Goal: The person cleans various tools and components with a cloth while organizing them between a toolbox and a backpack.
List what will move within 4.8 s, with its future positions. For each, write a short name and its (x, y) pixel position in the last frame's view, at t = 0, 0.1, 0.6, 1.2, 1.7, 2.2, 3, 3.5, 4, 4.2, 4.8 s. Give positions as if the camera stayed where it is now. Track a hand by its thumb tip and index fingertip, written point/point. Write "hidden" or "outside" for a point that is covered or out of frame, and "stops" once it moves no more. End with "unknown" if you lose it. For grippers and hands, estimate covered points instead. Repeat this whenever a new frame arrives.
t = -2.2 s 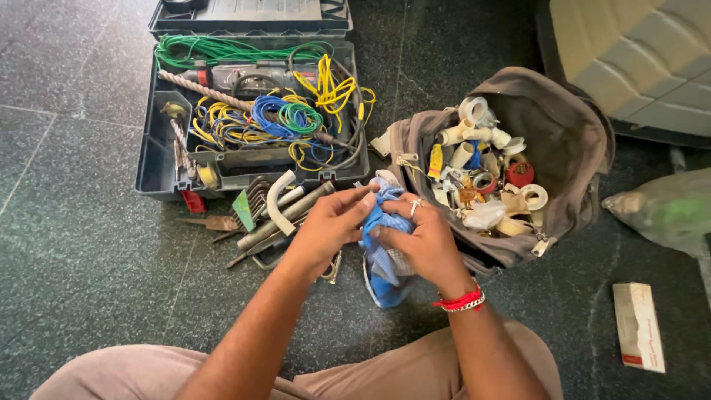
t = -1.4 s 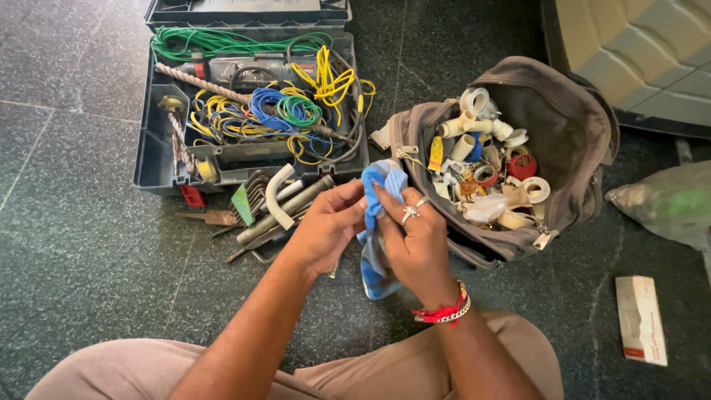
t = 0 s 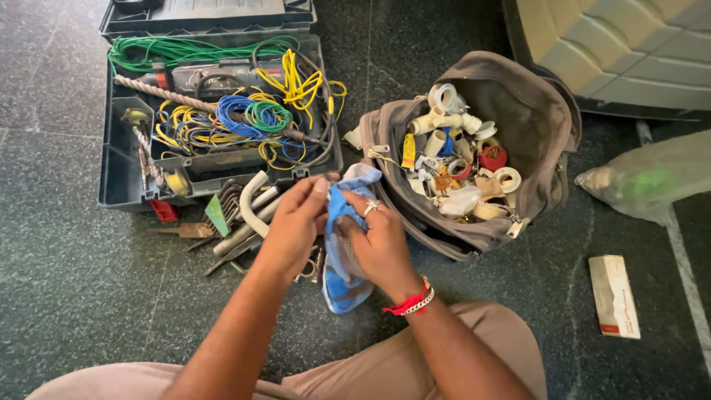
blue checked cloth: (347, 242) (350, 242) (362, 237) (356, 247) (347, 236) (354, 244) (385, 235) (391, 253) (399, 253) stops
white tape spool ring: (331, 193) (326, 194) (346, 207) (341, 207) (332, 201) (306, 230) (310, 245) hidden hidden hidden hidden
left hand: (320, 184)/(338, 180) (313, 179)/(329, 183) (341, 212)/(342, 207) (337, 197)/(338, 192) (330, 202)/(331, 199) (299, 231)/(287, 228) (287, 240)/(280, 235) (398, 176)/(398, 160) (409, 153)/(407, 146) (417, 156)/(419, 148) (423, 154)/(410, 138)
right hand: (342, 216)/(340, 192) (340, 220)/(338, 195) (370, 198)/(370, 198) (363, 217)/(354, 215) (362, 197)/(351, 192) (364, 211)/(355, 208) (381, 213)/(381, 193) (400, 249)/(409, 245) (408, 244)/(417, 243) (407, 242)/(418, 240) (407, 241)/(421, 235)

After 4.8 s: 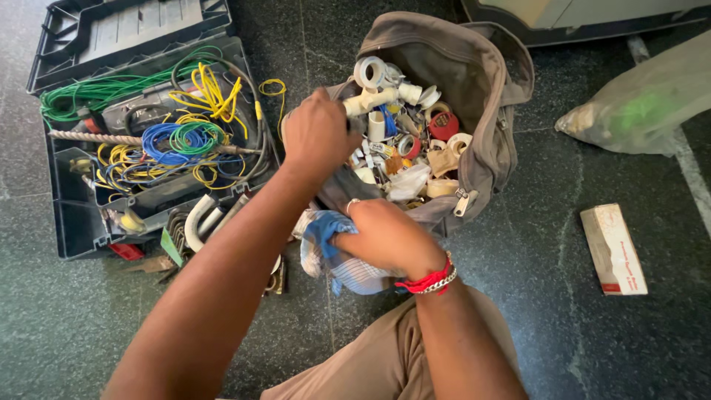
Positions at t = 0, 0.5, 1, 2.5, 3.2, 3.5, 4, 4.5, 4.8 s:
blue checked cloth: (337, 251) (337, 249) (276, 233) (281, 224) (276, 220) (271, 264) (270, 260) (281, 239) (269, 170)
short grey metal pipe: hidden (275, 174) (221, 197) (249, 200) hidden hidden hidden hidden hidden
left hand: (353, 137)/(336, 123) (236, 155)/(255, 151) (183, 194)/(213, 187) (255, 220)/(235, 195) (248, 217)/(223, 174) (236, 210)/(248, 189) (212, 196)/(242, 195) (244, 200)/(234, 179) (277, 216)/(235, 180)
right hand: (336, 239)/(357, 228) (334, 232)/(322, 205) (292, 220)/(282, 186) (292, 236)/(291, 219) (299, 212)/(292, 193) (287, 214)/(282, 195) (263, 212)/(262, 217) (284, 201)/(286, 202) (291, 184)/(289, 162)

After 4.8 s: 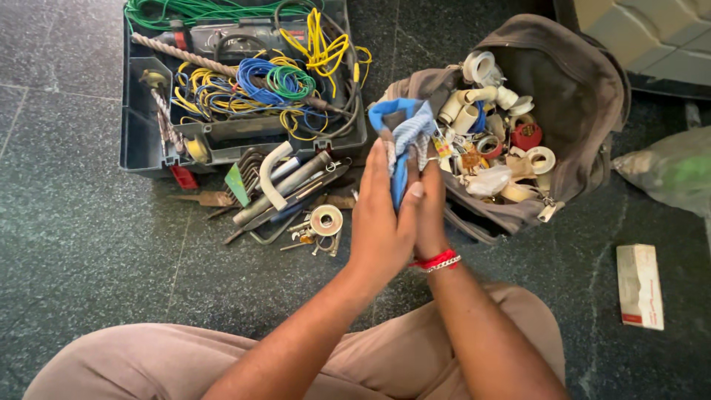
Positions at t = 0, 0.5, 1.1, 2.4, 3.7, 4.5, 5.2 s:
blue checked cloth: (402, 139) (401, 159) (379, 202) (366, 209) (381, 216) (429, 276) (428, 265)
short grey metal pipe: hidden hidden (366, 150) (281, 146) (299, 130) stops
left hand: (413, 184)/(378, 139) (389, 166)/(381, 149) (381, 156)/(375, 139) (255, 134)/(267, 142) (334, 142)/(332, 143) (450, 144)/(445, 143) (447, 140)/(451, 138)
right hand: (409, 157)/(408, 137) (408, 155)/(401, 154) (408, 167)/(398, 169) (367, 182)/(371, 170) (382, 196)/(433, 150) (409, 234)/(417, 212) (417, 225)/(420, 207)

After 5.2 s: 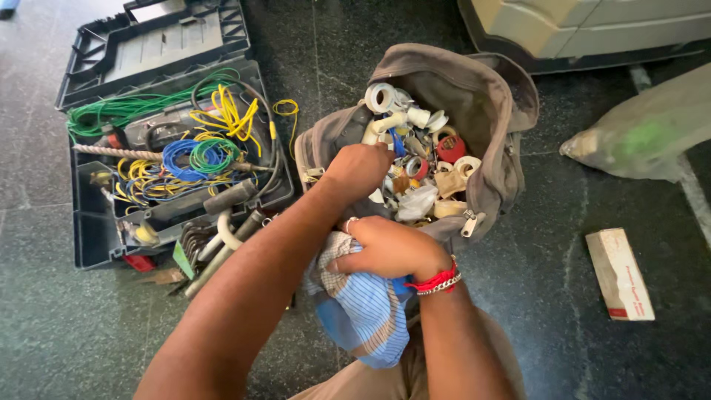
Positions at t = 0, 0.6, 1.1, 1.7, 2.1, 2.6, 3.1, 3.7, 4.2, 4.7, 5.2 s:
blue checked cloth: (358, 306) (358, 306) (357, 306) (351, 306) (349, 304) (284, 249) (290, 227) (306, 250) (298, 241) (298, 253) (345, 316)
small metal screw: hidden hidden hidden hidden (355, 141) hidden hidden hidden (272, 213) (277, 225) hidden
left hand: (378, 166)/(383, 162) (377, 182)/(379, 172) (375, 166)/(370, 168) (369, 158)/(366, 149) (379, 158)/(363, 150) (267, 186)/(281, 180) (272, 221)/(271, 215) (279, 217)/(271, 193) (272, 226)/(267, 206) (255, 218)/(255, 216) (237, 242)/(237, 244)
right hand: (336, 270)/(346, 247) (329, 272)/(339, 246) (329, 273)/(329, 246) (325, 272)/(349, 250) (326, 273)/(348, 248) (304, 221)/(298, 199) (289, 231)/(287, 190) (323, 212)/(308, 208) (304, 228)/(294, 205) (312, 218)/(296, 203) (317, 297)/(321, 281)

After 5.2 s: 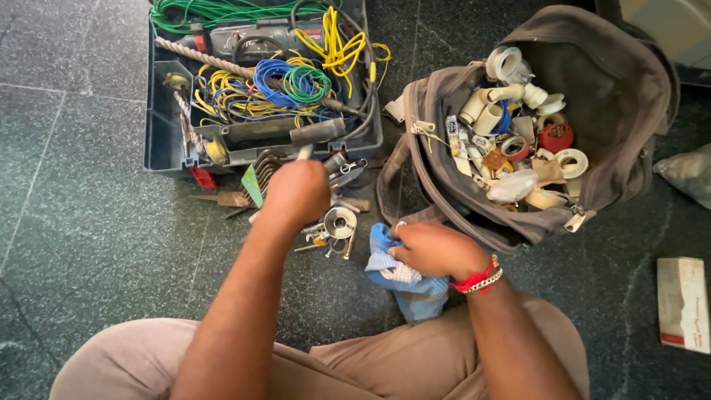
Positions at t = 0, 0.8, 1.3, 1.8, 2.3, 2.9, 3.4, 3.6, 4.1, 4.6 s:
blue checked cloth: (405, 280) (407, 278) (393, 267) (406, 263) (406, 263) (406, 263) (406, 263) (406, 263) (383, 245) (400, 220)
cream PVC elbow fitting: (474, 107) (474, 107) (474, 107) (474, 107) (474, 107) (474, 107) (493, 121) (440, 157) (351, 181) (369, 176)
left hand: (319, 182)/(318, 184) (320, 208)/(315, 208) (371, 191)/(347, 190) (457, 178)/(463, 152) (477, 152)/(472, 152) (494, 152)/(496, 150) (518, 138)/(507, 114) (476, 174)/(462, 151) (369, 189)/(364, 181) (366, 188)/(355, 161)
right hand: (391, 254)/(393, 241) (393, 254)/(399, 243) (401, 256)/(396, 231) (524, 192)/(531, 167) (501, 228)/(497, 198) (500, 224)/(505, 202) (504, 219)/(506, 203) (502, 218)/(509, 202) (406, 273)/(412, 260) (443, 211)/(431, 194)

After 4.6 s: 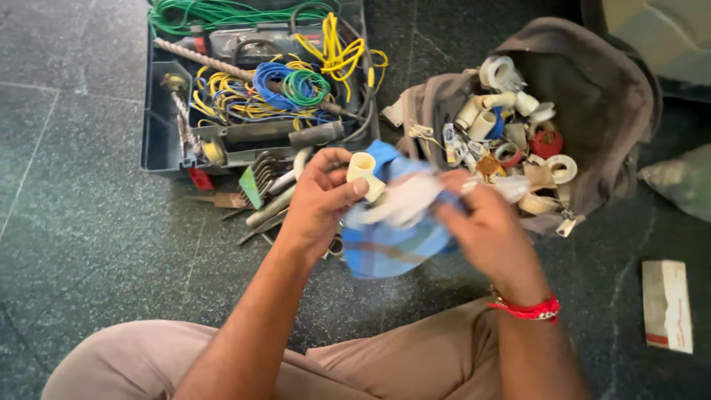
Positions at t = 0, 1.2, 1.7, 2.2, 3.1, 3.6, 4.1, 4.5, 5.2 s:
blue checked cloth: (394, 219) (404, 214) (412, 211) (409, 189) (397, 187) (400, 202) (408, 220) (385, 265) (380, 261)
cream PVC elbow fitting: (364, 176) (401, 185) hidden hidden hidden (387, 194) (379, 169) (333, 194) (324, 221)
left hand: (364, 184)/(354, 159) (395, 194)/(412, 200) (416, 225)/(416, 202) (403, 206)/(401, 182) (393, 188)/(381, 174) (397, 206)/(383, 199) (370, 178)/(376, 174) (333, 205)/(318, 194) (326, 220)/(309, 208)
right hand: (437, 208)/(426, 193) (412, 197)/(425, 169) (425, 173)/(446, 161) (412, 179)/(423, 155) (409, 190)/(405, 156) (411, 187)/(400, 169) (422, 177)/(414, 183) (378, 248)/(389, 235) (382, 254)/(380, 224)

